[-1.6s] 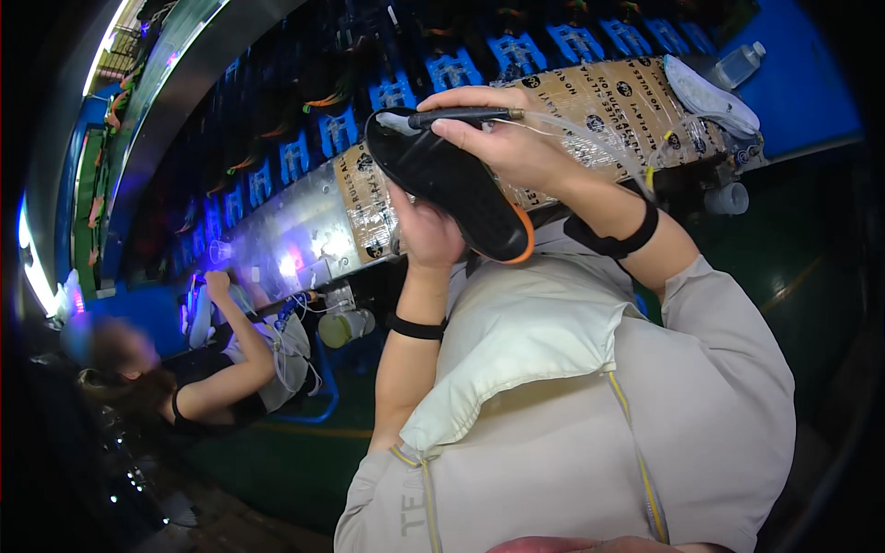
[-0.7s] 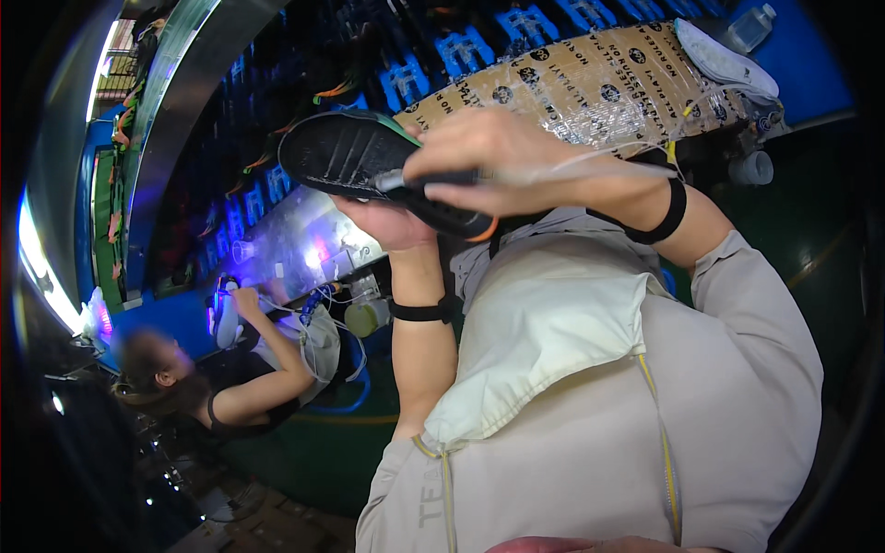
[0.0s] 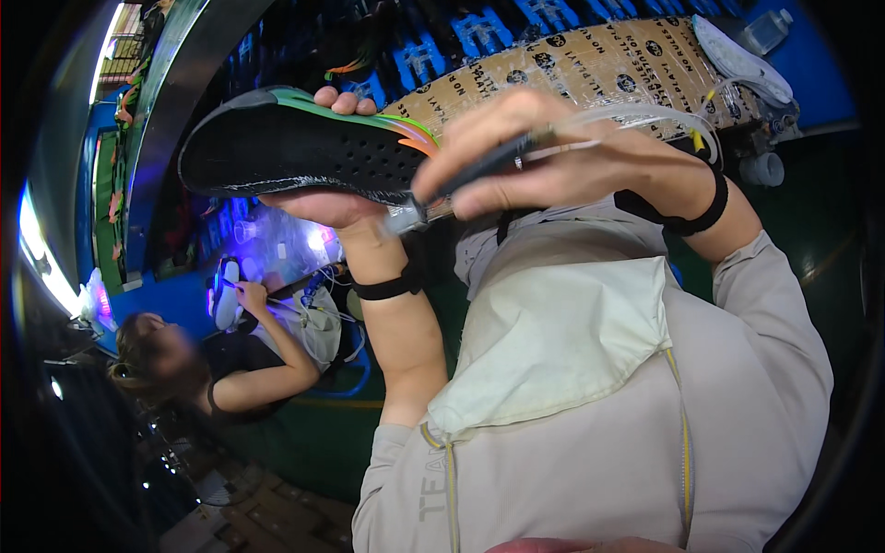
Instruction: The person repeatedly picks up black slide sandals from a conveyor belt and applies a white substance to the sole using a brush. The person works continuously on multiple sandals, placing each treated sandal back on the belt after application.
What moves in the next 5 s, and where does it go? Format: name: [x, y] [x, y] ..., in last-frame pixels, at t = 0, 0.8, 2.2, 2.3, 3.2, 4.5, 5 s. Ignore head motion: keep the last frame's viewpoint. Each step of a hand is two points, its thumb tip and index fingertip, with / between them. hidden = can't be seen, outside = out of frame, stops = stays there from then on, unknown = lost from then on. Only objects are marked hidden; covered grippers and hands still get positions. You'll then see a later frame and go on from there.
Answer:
black sole with orange and green trim: [307, 147] [416, 62] [455, 154] [452, 151] [427, 145] [360, 141] [310, 151]
black glue brush with feed tube: [467, 176] [475, 168] [475, 90] [462, 82] [417, 147] [434, 167] [467, 219]
left hand: [241, 187]/[304, 88] [336, 21]/[400, 15] [427, 177]/[474, 145] [420, 171]/[476, 137] [393, 169]/[431, 121] [343, 173]/[388, 120] [295, 178]/[340, 109]
right hand: [471, 220]/[424, 197] [480, 199]/[439, 187] [458, 104]/[455, 93] [443, 94]/[441, 85] [404, 159]/[380, 142] [432, 196]/[400, 184] [467, 252]/[446, 245]

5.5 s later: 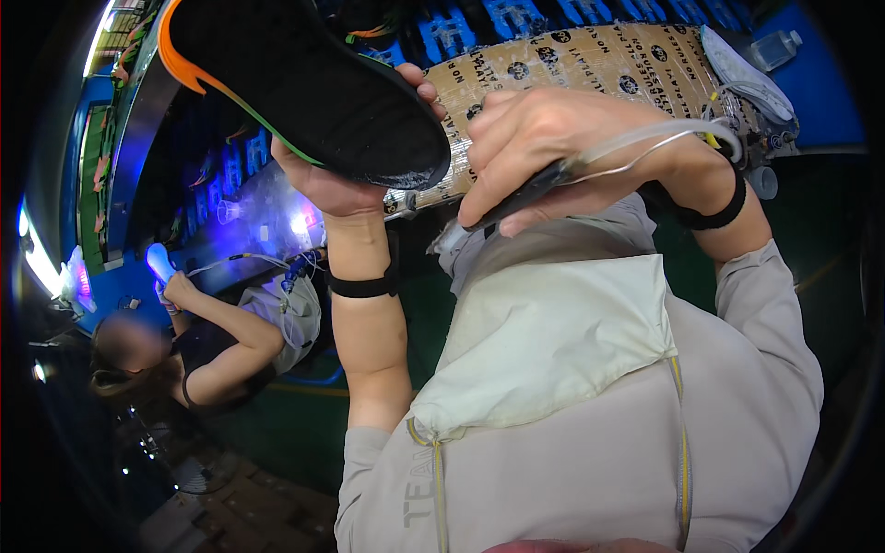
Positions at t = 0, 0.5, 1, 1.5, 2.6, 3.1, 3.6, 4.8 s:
black sole with orange and green trim: [304, 90] [401, 72] [437, 69] [451, 114] [425, 97] [433, 131] outside hidden
black glue brush with feed tube: [509, 205] [511, 177] [515, 174] [525, 8] [591, 77] [628, 73] stops
left hand: [257, 142]/[389, 59] [320, 66]/[402, 40] [367, 54]/[416, 47] [396, 117]/[473, 106] [419, 136]/[407, 96] [386, 152]/[444, 126] unknown
right hand: [514, 234]/[481, 219] [508, 199]/[474, 189] [512, 199]/[476, 179] [510, 28]/[499, 5] [586, 91]/[576, 64] [619, 71]/[620, 55] [615, 75]/[614, 59] [624, 76]/[619, 60]

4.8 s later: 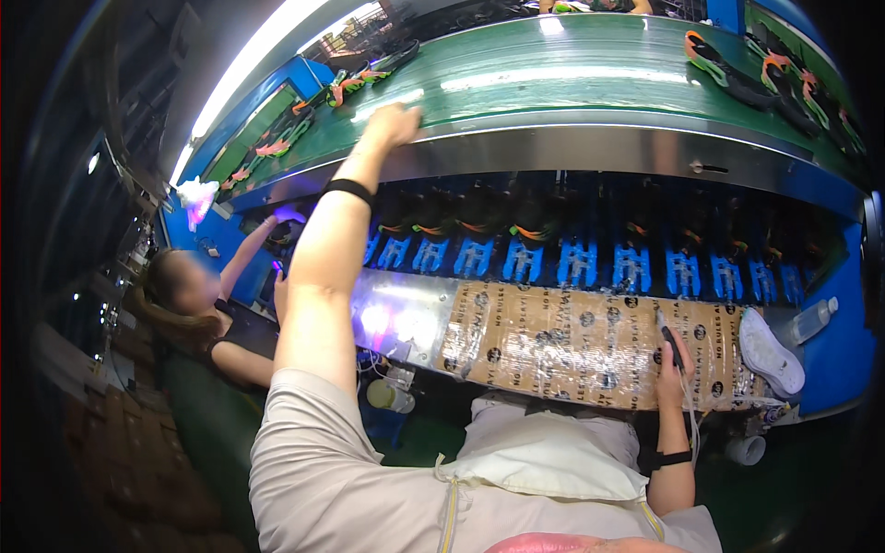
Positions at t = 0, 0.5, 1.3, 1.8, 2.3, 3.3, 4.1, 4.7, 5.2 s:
black sole with orange and green trim: hidden hidden [308, 126] [319, 124] [486, 304] [525, 350] [514, 344] [482, 320] [428, 291]
black glue brush with feed tube: [671, 343] [674, 354] [668, 352] [672, 343] [623, 330] [537, 312] [513, 333] [503, 356] [472, 380]
left hand: [412, 121]/[403, 114] [284, 153]/[277, 143] [297, 137]/[287, 140] [316, 131]/[312, 131] [464, 293]/[502, 278] [486, 316]/[537, 313] [470, 312]/[519, 303] [433, 300]/[471, 282] [382, 278]/[447, 257]
right hand: [668, 345]/[672, 330] [670, 357]/[679, 338] [662, 351]/[672, 332] [665, 344]/[673, 329] [618, 331]/[617, 318] [523, 314]/[525, 302] [511, 346]/[501, 329] [489, 373]/[485, 355] [469, 388]/[462, 368]

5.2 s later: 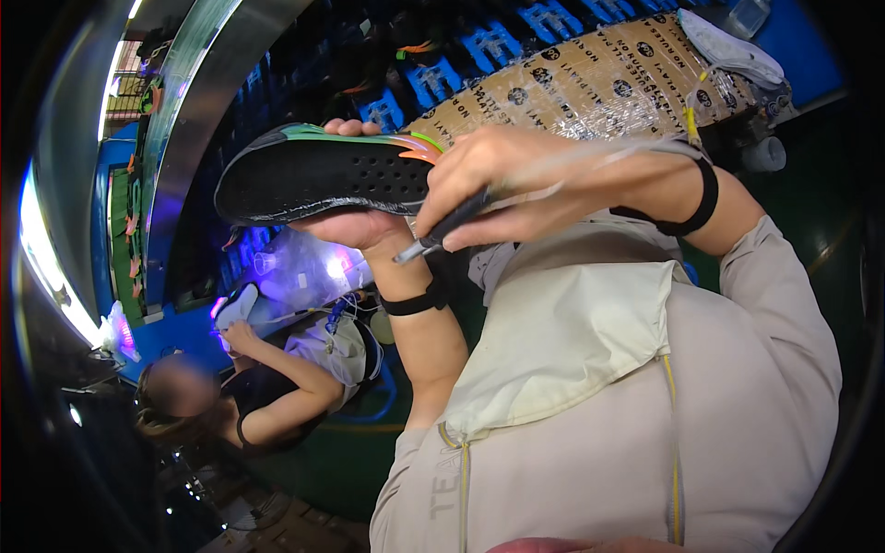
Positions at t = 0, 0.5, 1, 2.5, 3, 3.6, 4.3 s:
black sole with orange and green trim: [329, 177] [293, 159] [406, 68] [458, 154] [442, 142] [436, 145] [416, 136]
black glue brush with feed tube: [449, 224] [463, 186] [474, 141] [475, 95] [471, 164] [430, 88] [433, 110]
left hand: [273, 207]/[319, 124] [228, 227]/[273, 106] [312, 30]/[378, 11] [428, 174]/[469, 137] [423, 167]/[447, 133] [403, 164]/[435, 116] [385, 157]/[418, 111]
right hand: [454, 237]/[426, 220] [462, 206]/[429, 191] [473, 163]/[438, 154] [461, 107]/[458, 99] [468, 170]/[469, 159] [420, 119]/[401, 103] [430, 146]/[405, 133]

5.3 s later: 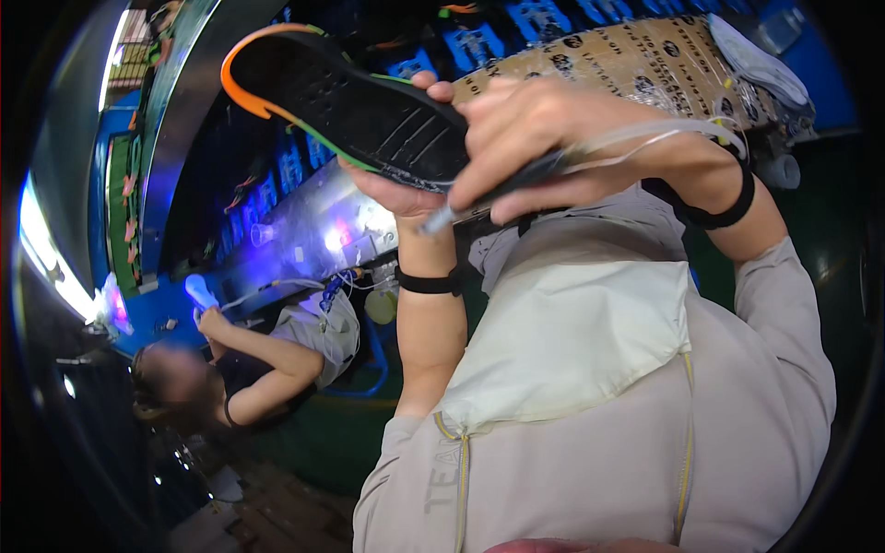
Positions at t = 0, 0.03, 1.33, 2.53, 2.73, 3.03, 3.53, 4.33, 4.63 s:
black sole with orange and green trim: [350, 111] [352, 106] [462, 82] [455, 98] [456, 94] [442, 94] [429, 86] outside hidden
black glue brush with feed tube: [501, 187] [494, 164] [558, 162] [555, 62] [554, 64] [560, 79] [579, 89] [624, 60] [619, 55]
left hand: [321, 156]/[392, 73] [319, 153]/[393, 71] [399, 46]/[443, 34] [399, 111]/[445, 77] [418, 121]/[453, 88] [426, 129]/[430, 86] [439, 134]/[405, 88] unknown
right hand: [501, 208]/[466, 193] [503, 201]/[467, 183] [551, 183]/[511, 166] [536, 69]/[519, 64] [536, 72]/[529, 67] [541, 85]/[537, 74] [566, 96]/[559, 85] [616, 63]/[617, 41] [612, 61]/[614, 39]

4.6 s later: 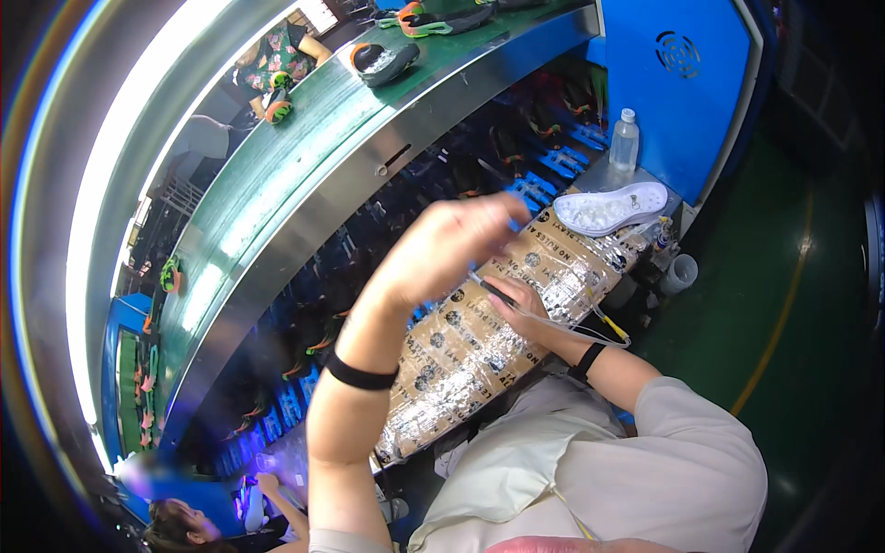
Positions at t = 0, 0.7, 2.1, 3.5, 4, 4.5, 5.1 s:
black glue brush with feed tube: [495, 290] [490, 269] [472, 260] [473, 268] [475, 267] [473, 269] [483, 271]
left hand: [508, 214]/[522, 213] [480, 425]/[479, 423] [460, 450]/[439, 454] [504, 440]/[496, 438] [509, 413]/[522, 416] [410, 446]/[419, 445] [174, 387]/[163, 391]
right hand: [491, 298]/[489, 278] [484, 276]/[478, 261] [468, 265]/[463, 251] [467, 272]/[461, 258] [468, 273]/[463, 258] [469, 274]/[463, 260] [478, 276]/[474, 261]

